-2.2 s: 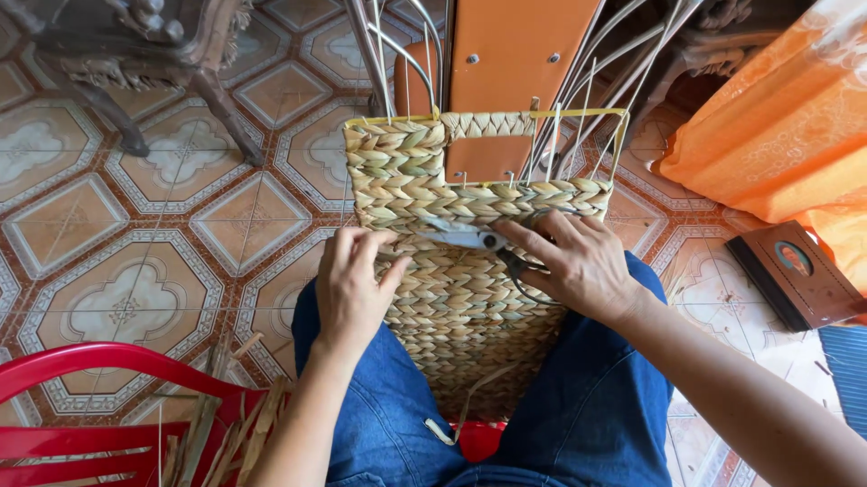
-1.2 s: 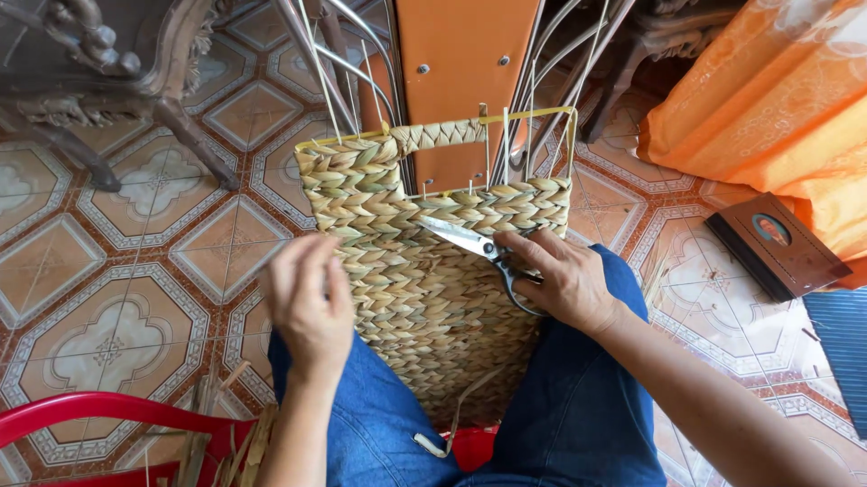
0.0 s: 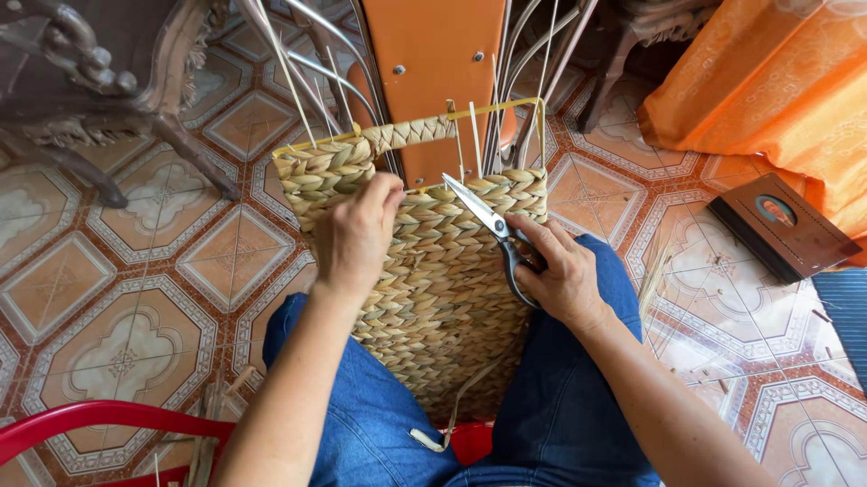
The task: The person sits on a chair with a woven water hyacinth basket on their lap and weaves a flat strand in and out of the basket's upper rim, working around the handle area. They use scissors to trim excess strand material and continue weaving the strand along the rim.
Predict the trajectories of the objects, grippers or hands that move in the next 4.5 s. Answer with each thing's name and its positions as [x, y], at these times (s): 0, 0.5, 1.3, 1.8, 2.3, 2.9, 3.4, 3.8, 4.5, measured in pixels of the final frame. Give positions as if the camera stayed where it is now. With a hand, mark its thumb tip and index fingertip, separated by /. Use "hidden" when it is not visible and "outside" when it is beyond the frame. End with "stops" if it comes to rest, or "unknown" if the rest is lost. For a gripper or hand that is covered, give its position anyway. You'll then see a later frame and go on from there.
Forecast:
woven water hyacinth basket panel: [424, 264] [428, 266] [431, 271] [424, 267] [426, 267] [431, 264] [434, 260] [459, 269] [425, 268]
black-handled scissors: [499, 227] [497, 229] [498, 229] [508, 219] [512, 220] [553, 216] [566, 205] [588, 207] [582, 241]
left hand: [401, 194]/[394, 189] [403, 195]/[392, 188] [403, 191]/[395, 183] [428, 193]/[432, 174] [459, 188]/[449, 194] [453, 184]/[450, 186] [446, 170]/[441, 179] [468, 202]/[458, 196] [522, 217]/[512, 219]
right hand: [516, 264]/[514, 215] [514, 265]/[512, 215] [508, 265]/[511, 217] [511, 260]/[521, 213] [511, 256]/[525, 210] [532, 237]/[555, 197] [548, 224]/[569, 187] [571, 226]/[590, 182] [604, 278]/[593, 229]

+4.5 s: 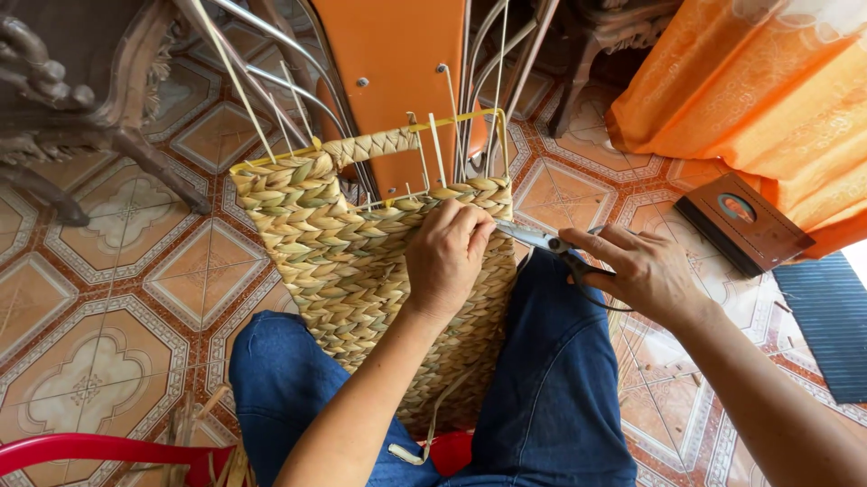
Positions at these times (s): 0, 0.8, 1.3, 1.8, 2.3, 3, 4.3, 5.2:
woven water hyacinth basket panel: [396, 277] [384, 269] [390, 266] [390, 263] [388, 268] [367, 266] [389, 248] [386, 248]
black-handled scissors: [554, 245] [577, 158] hidden hidden hidden hidden hidden hidden
flat dried hyacinth strand: [436, 409] [436, 409] [436, 409] [436, 409] [436, 409] [436, 409] hidden [388, 309]
left hand: [493, 223]/[483, 225] [280, 214]/[249, 206] [294, 221]/[284, 203] [298, 233]/[310, 212] [294, 230]/[305, 211] [273, 250]/[250, 226] [464, 399]/[466, 405] [385, 339]/[413, 355]
right hand: [577, 282]/[564, 233] [553, 175]/[552, 167] [515, 193]/[517, 198] [524, 183]/[523, 187] [548, 175]/[542, 177] [378, 200]/[379, 190] [385, 198]/[374, 169] [380, 275]/[376, 276]

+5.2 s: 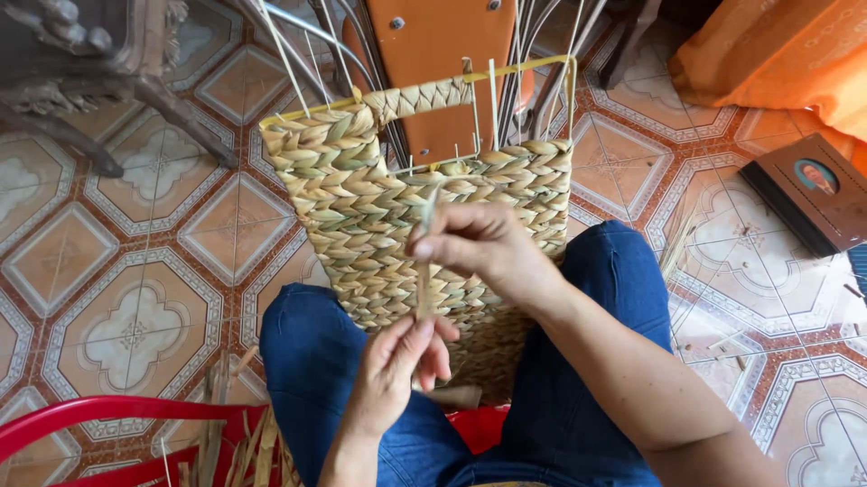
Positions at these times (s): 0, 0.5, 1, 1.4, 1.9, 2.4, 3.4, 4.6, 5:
woven water hyacinth basket panel: [413, 223] [413, 223] [413, 223] [413, 223] [413, 223] [413, 223] [413, 223] [436, 212] [432, 219]
flat dried hyacinth strand: [424, 287] [452, 250] [437, 212] [436, 213] [442, 208] [455, 239] [453, 230] [435, 183] [438, 183]
left hand: [422, 321]/[451, 338] [375, 354]/[396, 354] [398, 318]/[401, 319] [411, 335]/[413, 324] [417, 302]/[407, 303] [435, 363]/[428, 361] [424, 248]/[432, 237] [426, 180]/[416, 187] [427, 182]/[417, 185]
right hand: [420, 254]/[414, 254] [595, 94]/[565, 93] [400, 282]/[393, 292] [426, 244]/[404, 255] [425, 245]/[410, 246] [471, 202]/[449, 206] [526, 172]/[514, 181] [523, 221]/[520, 206] [622, 177]/[633, 148]

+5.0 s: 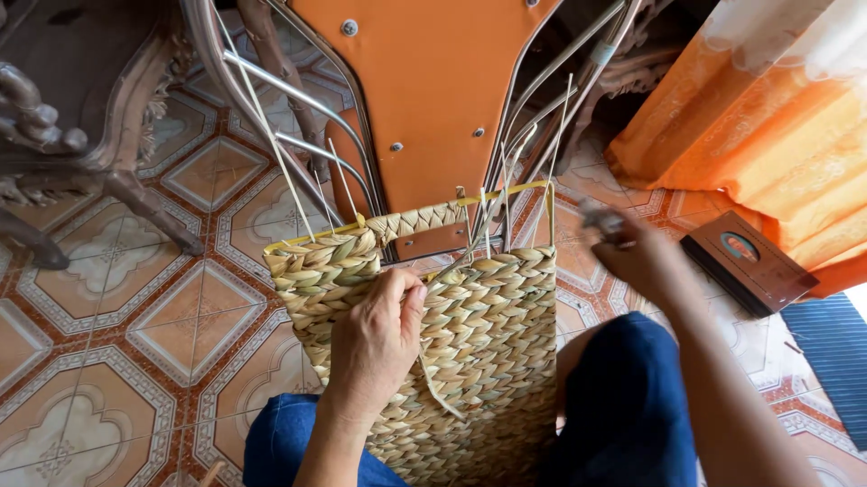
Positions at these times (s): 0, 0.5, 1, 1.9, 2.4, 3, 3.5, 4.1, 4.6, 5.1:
woven water hyacinth basket panel: [436, 338] [442, 355] [426, 362] [417, 356] [423, 354] [451, 326] stops
black-handled scissors: [603, 223] [537, 320] [643, 224] hidden hidden hidden hidden hidden hidden hidden
flat dried hyacinth strand: [431, 281] [435, 310] [340, 340] [335, 331] [355, 333] [433, 323] [434, 334] [454, 341] [451, 309] [444, 311]
left hand: [422, 287]/[411, 289] [424, 315]/[423, 323] [306, 272]/[300, 284] [320, 284]/[319, 287] [344, 283]/[337, 291] [428, 313]/[425, 321] [433, 306]/[432, 314] [448, 338]/[451, 333] [447, 315]/[442, 313] [439, 316]/[436, 314]
right hand: [597, 253]/[603, 224] [566, 373]/[528, 317] [659, 229]/[653, 215] [529, 257]/[528, 251] [621, 169]/[607, 171] [449, 283]/[446, 290] [446, 287]/[441, 292] [462, 286]/[456, 287] [448, 289]/[448, 293] [459, 274]/[446, 272]

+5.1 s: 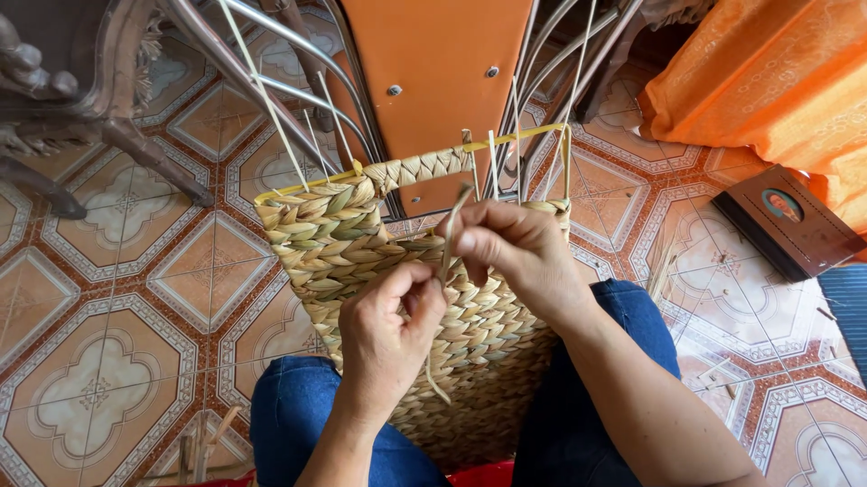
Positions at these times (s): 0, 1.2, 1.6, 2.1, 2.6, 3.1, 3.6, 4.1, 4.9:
woven water hyacinth basket panel: [447, 298] [447, 298] [447, 298] [447, 298] [375, 311] [392, 308] [397, 314] [406, 315] [414, 314]
flat dried hyacinth strand: [443, 277] [464, 295] [466, 293] [496, 273] [456, 235] [537, 238] [560, 250] [377, 250] [380, 247]
left hand: [438, 282]/[434, 280] [465, 306]/[474, 315] [466, 306]/[474, 308] [471, 321]/[483, 323] [337, 273]/[319, 264] [368, 276]/[357, 252] [357, 279]/[357, 255] [354, 283]/[358, 257] [378, 253]/[358, 259]
right hand: [459, 238]/[446, 235] [469, 225]/[469, 226] [492, 203]/[486, 204] [571, 158]/[560, 168] [483, 239]/[482, 225] [393, 213]/[408, 212] [374, 219]/[393, 217] [385, 228]/[388, 229] [388, 227]/[392, 227]

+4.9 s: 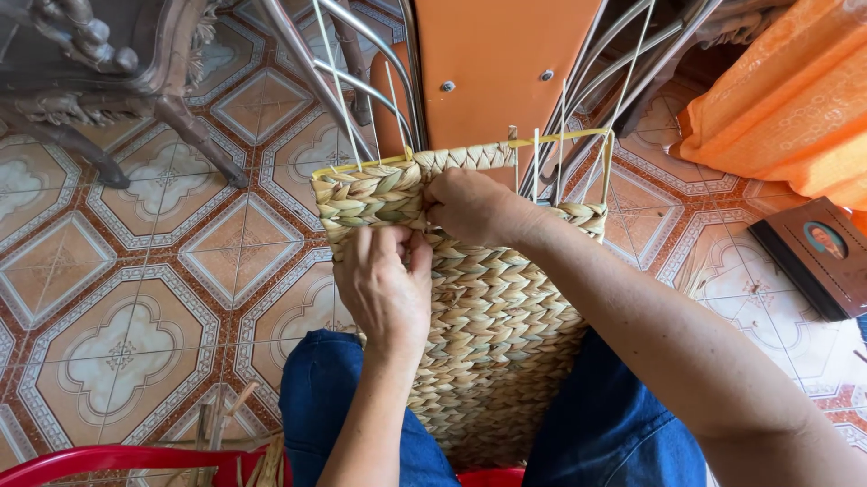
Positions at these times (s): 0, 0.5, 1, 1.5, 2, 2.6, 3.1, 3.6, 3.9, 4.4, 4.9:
woven water hyacinth basket panel: [463, 295] [461, 291] [464, 291] [468, 291] [467, 291] [467, 298] [465, 296] [469, 283] [471, 287] [465, 284] [466, 276]
flat dried hyacinth strand: [423, 233] [423, 229] [429, 234] [427, 234] [459, 246] [482, 262] [466, 187] [476, 217] [458, 254] [458, 233] [463, 239]
left hand: [423, 238]/[404, 241] [420, 236]/[407, 238] [424, 240]/[409, 244] [414, 243]/[400, 245] [405, 244]/[422, 212] [440, 228]/[433, 226] [441, 231]/[434, 220] [434, 228]/[431, 227] [433, 246]/[438, 233] [435, 243]/[428, 242] [432, 237]/[424, 243]
right hand: [431, 215]/[434, 216] [431, 214]/[434, 214] [438, 212]/[441, 213] [455, 212]/[478, 212] [507, 290]/[484, 268] [539, 313]/[526, 286] [516, 147]/[481, 119] [508, 202]/[512, 187] [474, 238]/[454, 209] [607, 6]/outside [491, 245]/[466, 242]

